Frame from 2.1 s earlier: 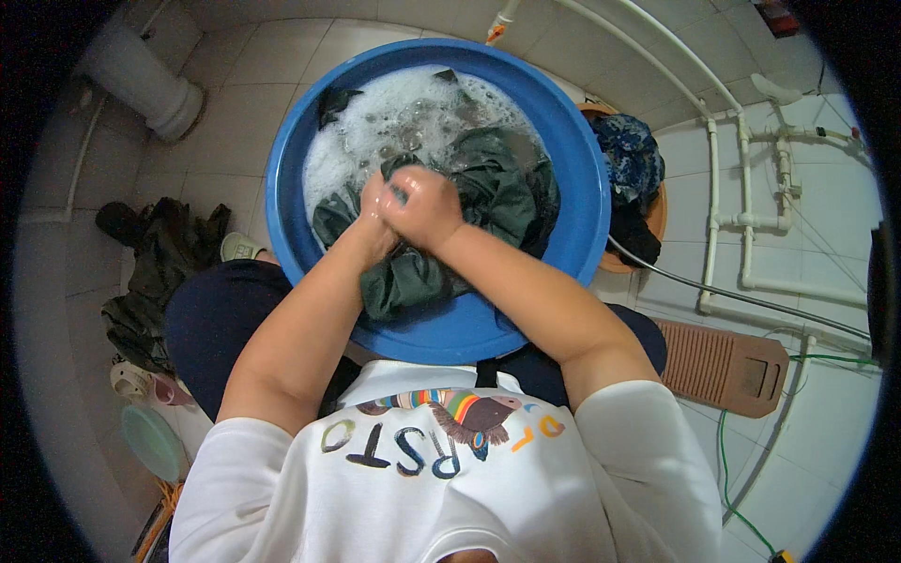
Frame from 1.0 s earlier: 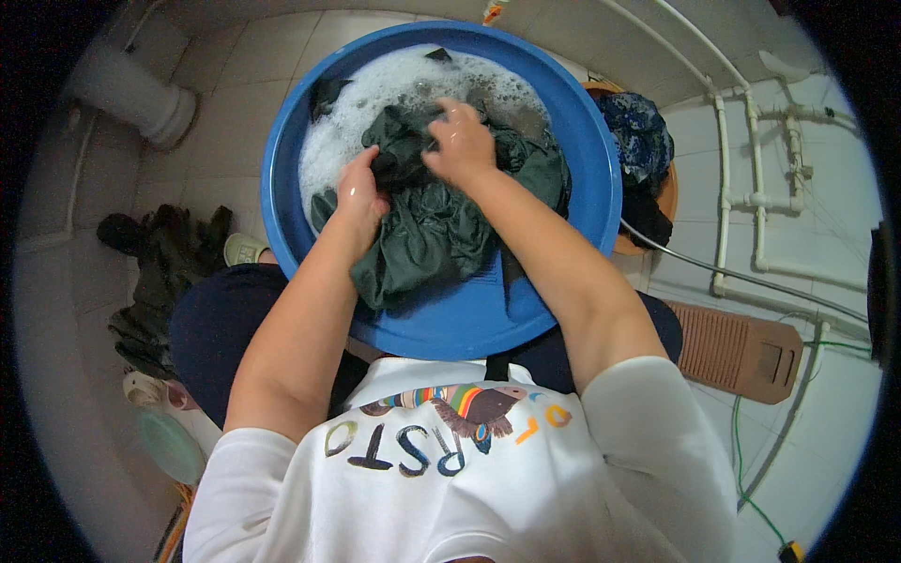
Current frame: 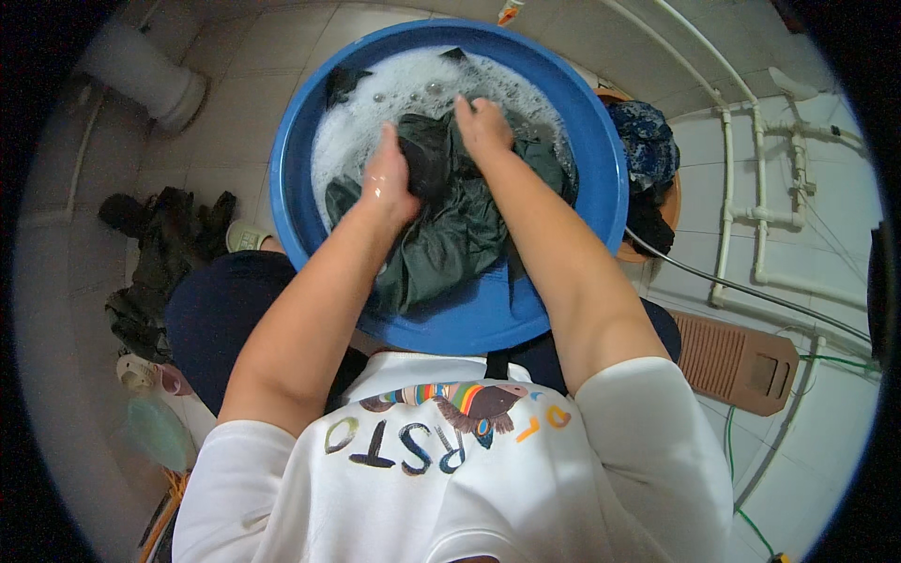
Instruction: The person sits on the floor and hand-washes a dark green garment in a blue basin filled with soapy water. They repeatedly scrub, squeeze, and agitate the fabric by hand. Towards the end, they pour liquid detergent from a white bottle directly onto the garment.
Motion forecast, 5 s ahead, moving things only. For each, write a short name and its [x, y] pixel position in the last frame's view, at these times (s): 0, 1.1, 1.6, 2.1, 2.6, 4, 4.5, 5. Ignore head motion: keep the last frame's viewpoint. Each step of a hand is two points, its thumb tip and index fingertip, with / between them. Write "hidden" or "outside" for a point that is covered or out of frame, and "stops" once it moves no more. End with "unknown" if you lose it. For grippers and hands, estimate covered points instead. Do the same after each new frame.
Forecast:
dark green garment: [443, 204] [453, 205] [453, 207] [440, 207] [453, 201] [458, 194] [463, 200] [448, 189]
left hand: [401, 126]/[423, 134] [400, 143]/[418, 149] [396, 148]/[414, 156] [384, 145]/[371, 140] [407, 130]/[414, 131] [387, 130]/[409, 139] [395, 135]/[419, 138] [373, 134]/[367, 115]
right hand: [450, 104]/[469, 109] [396, 163]/[414, 163] [386, 190]/[404, 184] [456, 137]/[483, 136] [375, 214]/[395, 202] [365, 206]/[379, 192] [401, 153]/[416, 159] [520, 162]/[531, 145]

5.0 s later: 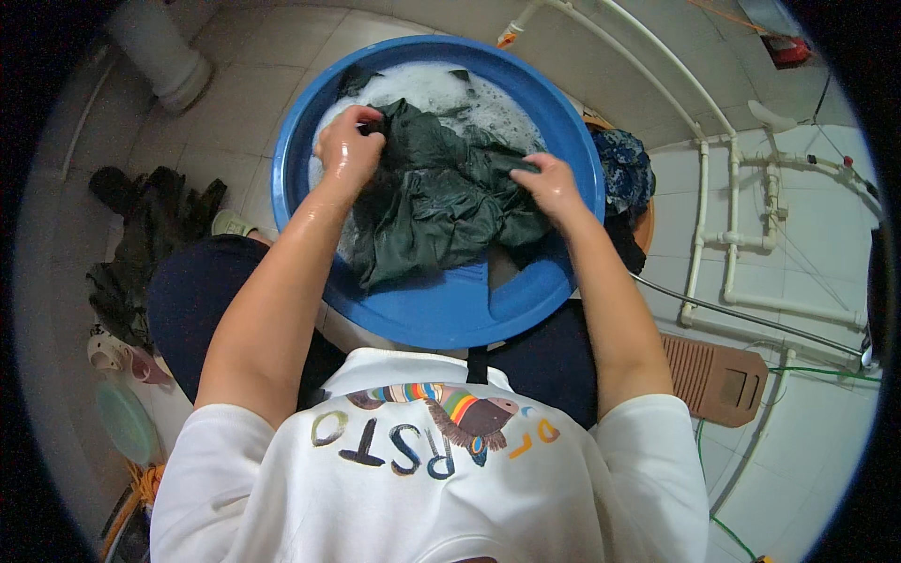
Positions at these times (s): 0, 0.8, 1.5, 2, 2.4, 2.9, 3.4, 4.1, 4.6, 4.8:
dark green garment: [439, 194] [451, 207] [473, 198] [462, 205] [496, 211] [441, 206] [441, 195] [464, 200] [432, 203] [433, 202]
left hand: [376, 134]/[372, 117] [416, 208]/[398, 193] [389, 80]/[407, 77] [360, 162]/[356, 162] [476, 174]/[461, 168] [431, 186]/[437, 146] [424, 126]/[425, 131] [430, 150]/[435, 150] [392, 135]/[400, 135] [404, 130]/[409, 129]
right hand: [508, 176]/[519, 161] [506, 205]/[509, 181] [549, 188]/[546, 182] [591, 159]/[576, 157] [618, 168]/[598, 158] [459, 177]/[481, 152] [459, 150]/[467, 140] [391, 184]/[397, 187] [466, 166]/[488, 166] [468, 155]/[480, 154]

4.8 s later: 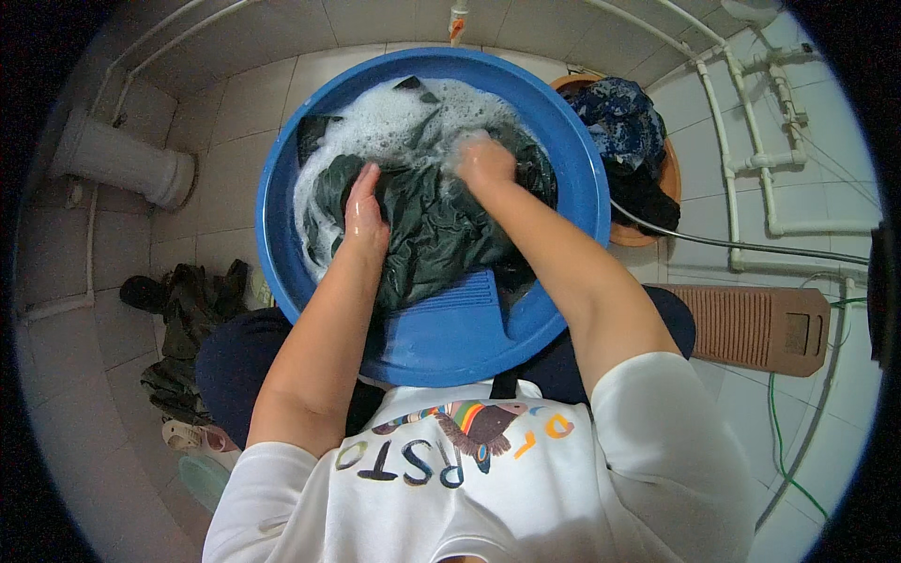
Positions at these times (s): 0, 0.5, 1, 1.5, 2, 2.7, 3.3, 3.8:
dark green garment: [429, 225] [442, 225] [448, 224] [445, 222] [433, 219] [428, 218] [444, 217] [432, 220]
left hand: [372, 167]/[381, 162] [393, 165]/[411, 165] [405, 173]/[420, 175] [425, 170]/[422, 153] [377, 162]/[369, 151] [381, 164]/[374, 169] [385, 181]/[402, 180] [382, 185]/[338, 172]
right hand: [448, 165]/[462, 159] [400, 167]/[415, 181] [407, 165]/[416, 177] [488, 128]/[519, 115] [476, 144]/[487, 132] [437, 171]/[436, 155] [385, 207]/[396, 205] [425, 200]/[442, 168]

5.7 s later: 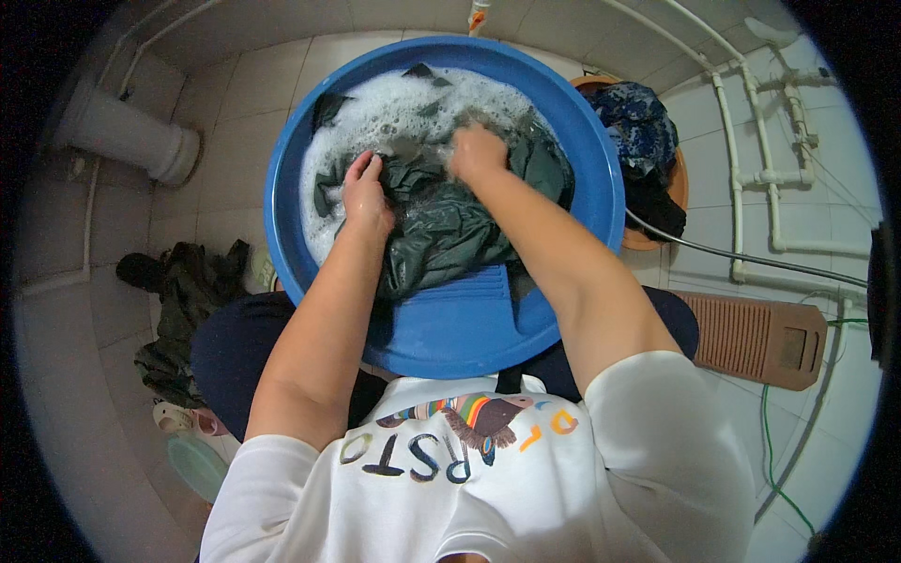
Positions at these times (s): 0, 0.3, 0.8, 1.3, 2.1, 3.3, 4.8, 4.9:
dark green garment: [443, 214] [460, 200] [465, 202] [447, 215] [468, 201] [454, 209] [460, 201] [461, 195]
left hand: [373, 157]/[373, 151] [392, 158]/[398, 155] [389, 163]/[408, 160] [379, 158]/[374, 153] [395, 167]/[414, 159] [379, 143]/[402, 143] stops
right hand: [447, 157]/[459, 148] [369, 225]/[374, 204] [375, 189]/[390, 187] [449, 166]/[470, 157] [377, 187]/[395, 201] [414, 177]/[415, 158] [380, 191]/[386, 170] [365, 216]/[375, 200]

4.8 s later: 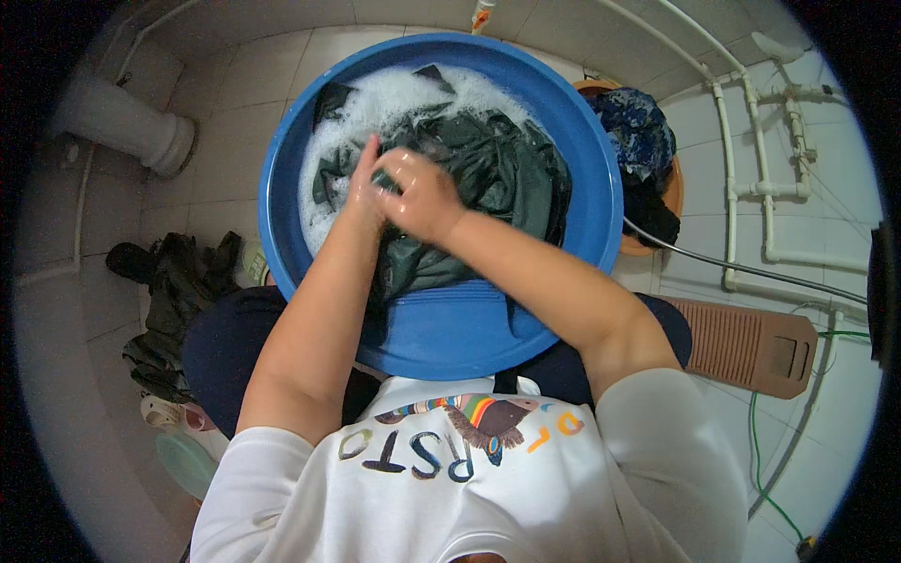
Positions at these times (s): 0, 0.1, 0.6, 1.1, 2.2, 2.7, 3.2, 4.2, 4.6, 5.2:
dark green garment: [458, 201] [459, 195] [461, 196] [441, 214] [441, 213] [446, 210] [458, 206] [442, 220] [452, 204] [448, 220]
left hand: [373, 140]/[407, 146] [373, 145]/[406, 143] [382, 152]/[419, 154] [381, 159]/[368, 143] [388, 145]/[416, 147] [379, 144]/[389, 146] [403, 151]/[424, 153] [396, 179]/[372, 163] [378, 130]/[382, 127] [408, 140]/[430, 151]
right hand: [377, 189]/[384, 168] [362, 214]/[372, 197] [371, 177]/[392, 179] [439, 165]/[460, 153] [418, 136]/[440, 135] [423, 158]/[436, 144] [408, 152]/[416, 164] [464, 164]/[473, 151] [408, 197]/[406, 183] [433, 123]/[443, 127]

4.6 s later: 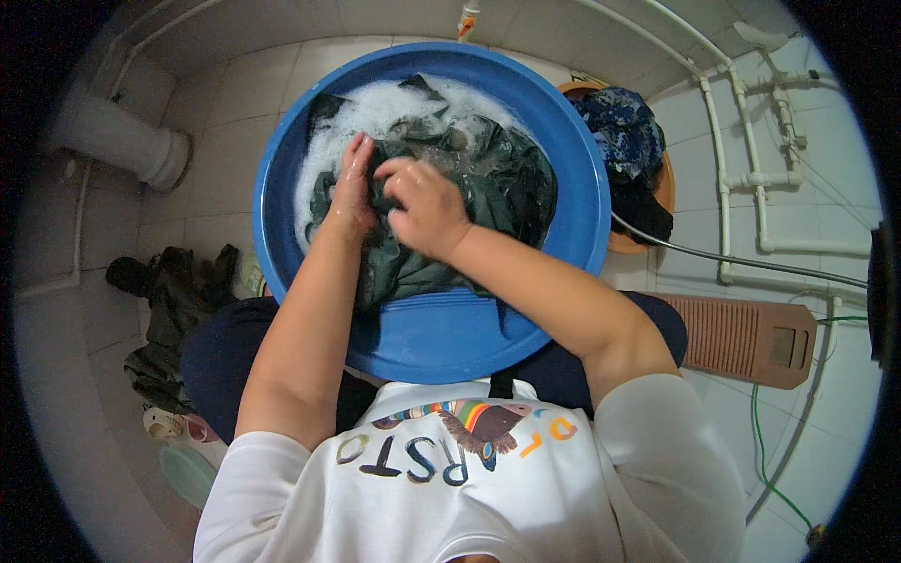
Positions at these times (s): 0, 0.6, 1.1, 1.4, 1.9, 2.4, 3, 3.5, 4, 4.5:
dark green garment: [443, 211] [440, 227] [450, 222] [449, 221] [462, 222] [493, 241] [477, 199] [433, 188] [409, 178] [441, 197]
left hand: [368, 140]/[373, 136] [398, 149]/[420, 159] [388, 181]/[374, 164] [413, 217]/[399, 193] [408, 230]/[394, 184] [439, 109]/[446, 107] outside [226, 7]/[256, 1] [178, 78]/[202, 72] [317, 114]/[375, 114]
right hand: [399, 206]/[397, 192] [423, 131]/[433, 135] [484, 145]/[485, 145] [507, 166]/[520, 162] [519, 117]/[504, 121] [506, 162]/[529, 91] [411, 255]/[487, 196] [405, 270]/[390, 251] [487, 171]/[474, 167] [471, 172]/[478, 121]

